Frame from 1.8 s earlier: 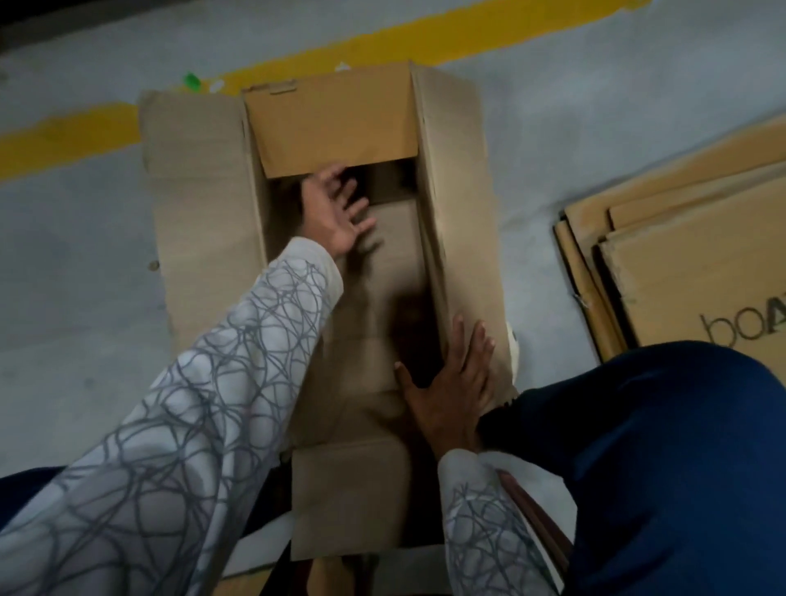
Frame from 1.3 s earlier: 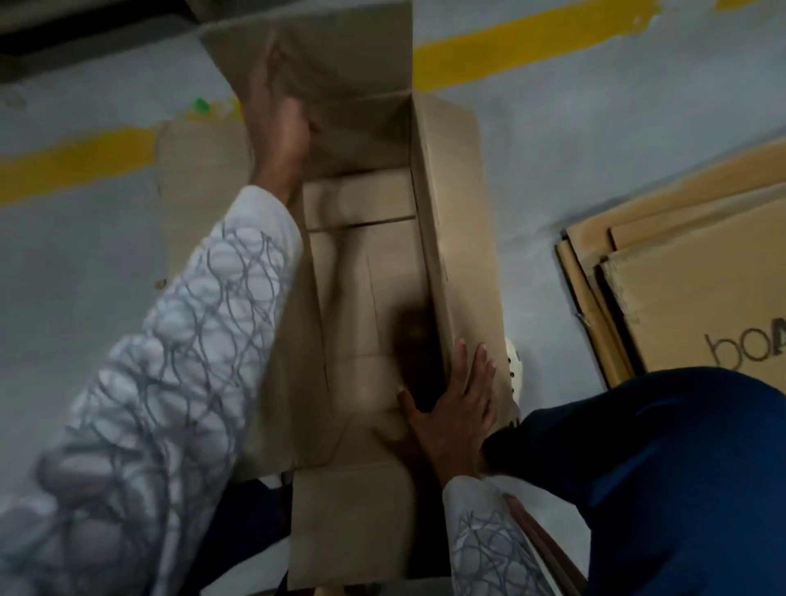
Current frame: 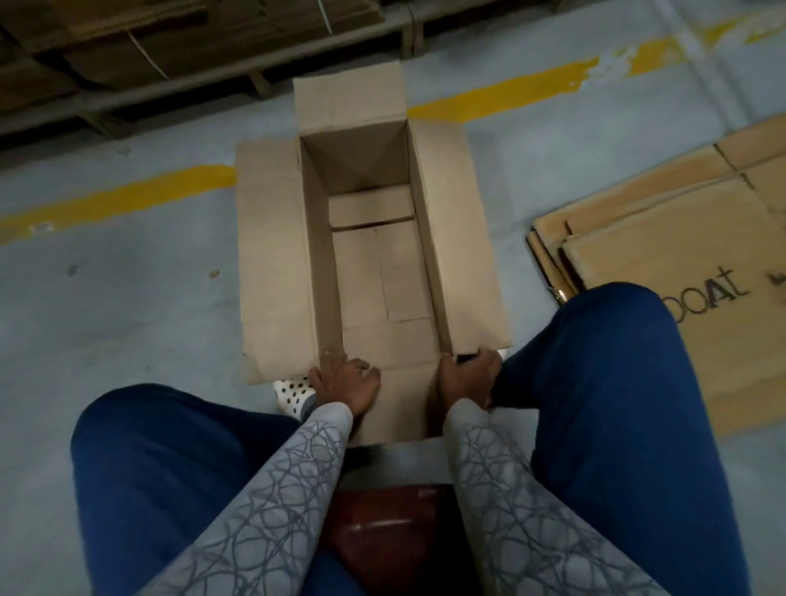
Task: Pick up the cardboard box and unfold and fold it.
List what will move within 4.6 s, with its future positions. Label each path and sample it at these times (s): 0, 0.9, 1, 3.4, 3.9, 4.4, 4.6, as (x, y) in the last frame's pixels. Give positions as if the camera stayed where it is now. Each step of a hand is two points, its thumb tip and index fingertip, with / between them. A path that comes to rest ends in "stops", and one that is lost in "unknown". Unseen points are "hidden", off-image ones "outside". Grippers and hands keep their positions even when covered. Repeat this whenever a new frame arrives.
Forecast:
brown boAt cardboard box: (371, 258) (346, 276) (345, 275) hidden (326, 304) (366, 304) (386, 305)
left hand: (373, 370)/(364, 364) (391, 442)/(373, 388) (398, 442)/(376, 389) unknown
right hand: (444, 358)/(475, 350) (407, 398)/(402, 374) (410, 398)/(405, 370) unknown

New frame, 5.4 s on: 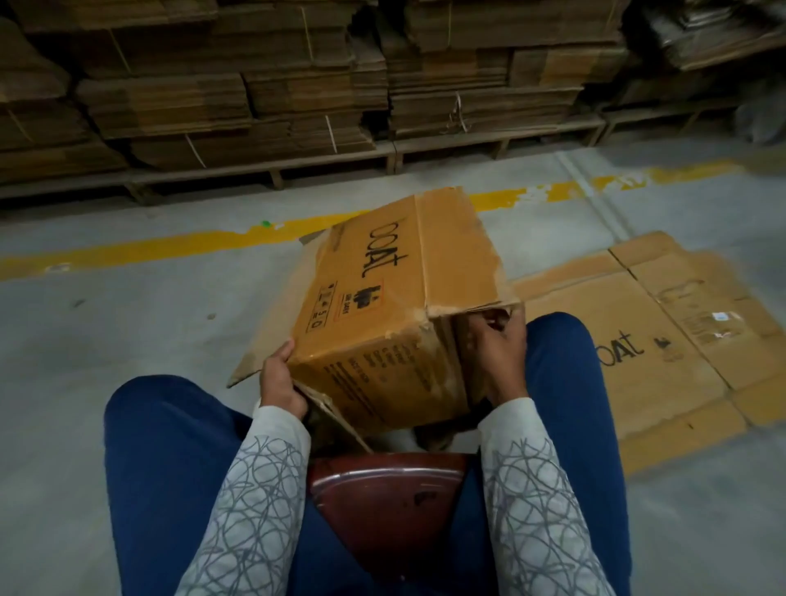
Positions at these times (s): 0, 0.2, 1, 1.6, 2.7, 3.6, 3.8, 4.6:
brown boAt cardboard box: (387, 313) (379, 322) (375, 321) (366, 319) (365, 321) (383, 320) (385, 322) (367, 312)
left hand: (297, 341)/(305, 338) (302, 337)/(307, 338) (272, 348)/(270, 347) (245, 353)/(244, 345) (286, 319)/(262, 331) (379, 366)/(350, 334) (391, 382)/(357, 331) (257, 328)/(253, 321)
right hand: (471, 313)/(493, 298) (451, 297)/(453, 267) (373, 292)/(396, 277) (413, 334)/(420, 328) (353, 359)/(384, 346) (321, 396)/(310, 367) (331, 403)/(328, 382) (325, 407)/(319, 384)

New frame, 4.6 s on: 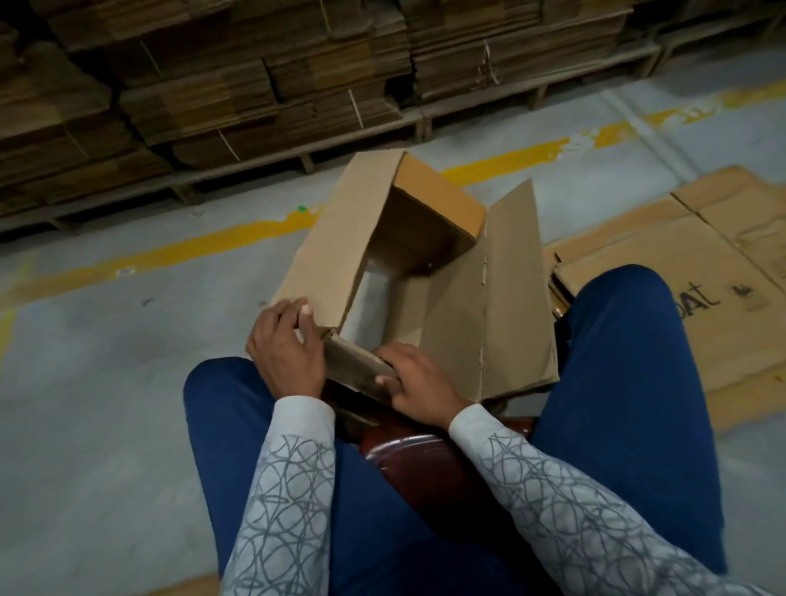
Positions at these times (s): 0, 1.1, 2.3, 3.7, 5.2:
brown boAt cardboard box: (411, 285) (436, 290) (437, 263) (430, 272) (320, 310)
left hand: (308, 309)/(303, 304) (359, 353)/(346, 331) (371, 346)/(368, 348) (363, 326)/(350, 339) (352, 304)/(361, 314)
right hand: (379, 381)/(371, 360) (464, 225)/(472, 246) (479, 219)/(487, 182) (472, 323)/(507, 304) (428, 385)/(403, 346)

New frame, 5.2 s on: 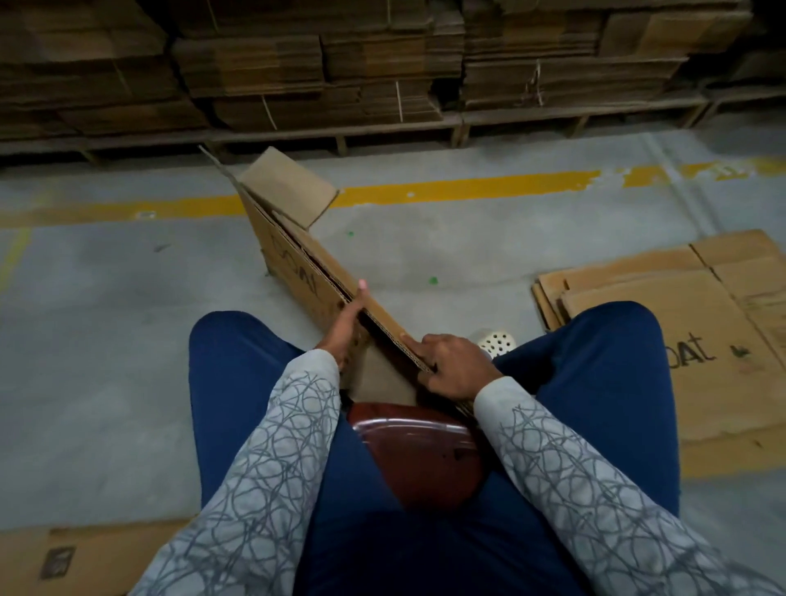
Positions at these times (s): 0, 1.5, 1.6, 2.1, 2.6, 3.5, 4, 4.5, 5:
brown boAt cardboard box: (332, 283) (340, 303) (338, 301) (420, 275) (392, 292) (503, 211) outside outside outside
left hand: (364, 283)/(369, 295) (346, 309)/(342, 298) (342, 305)/(340, 299) (366, 288)/(377, 286) (402, 326)/(409, 341) (459, 254)/(460, 243) (741, 235)/(695, 231) outside/(771, 310) (673, 325)/(670, 332)
right hand: (421, 375)/(403, 333) (457, 313)/(448, 320) (457, 309)/(450, 312) (447, 319)/(453, 318) (398, 339)/(392, 352) (585, 242)/(575, 242) outside outside (713, 372)/(696, 370)

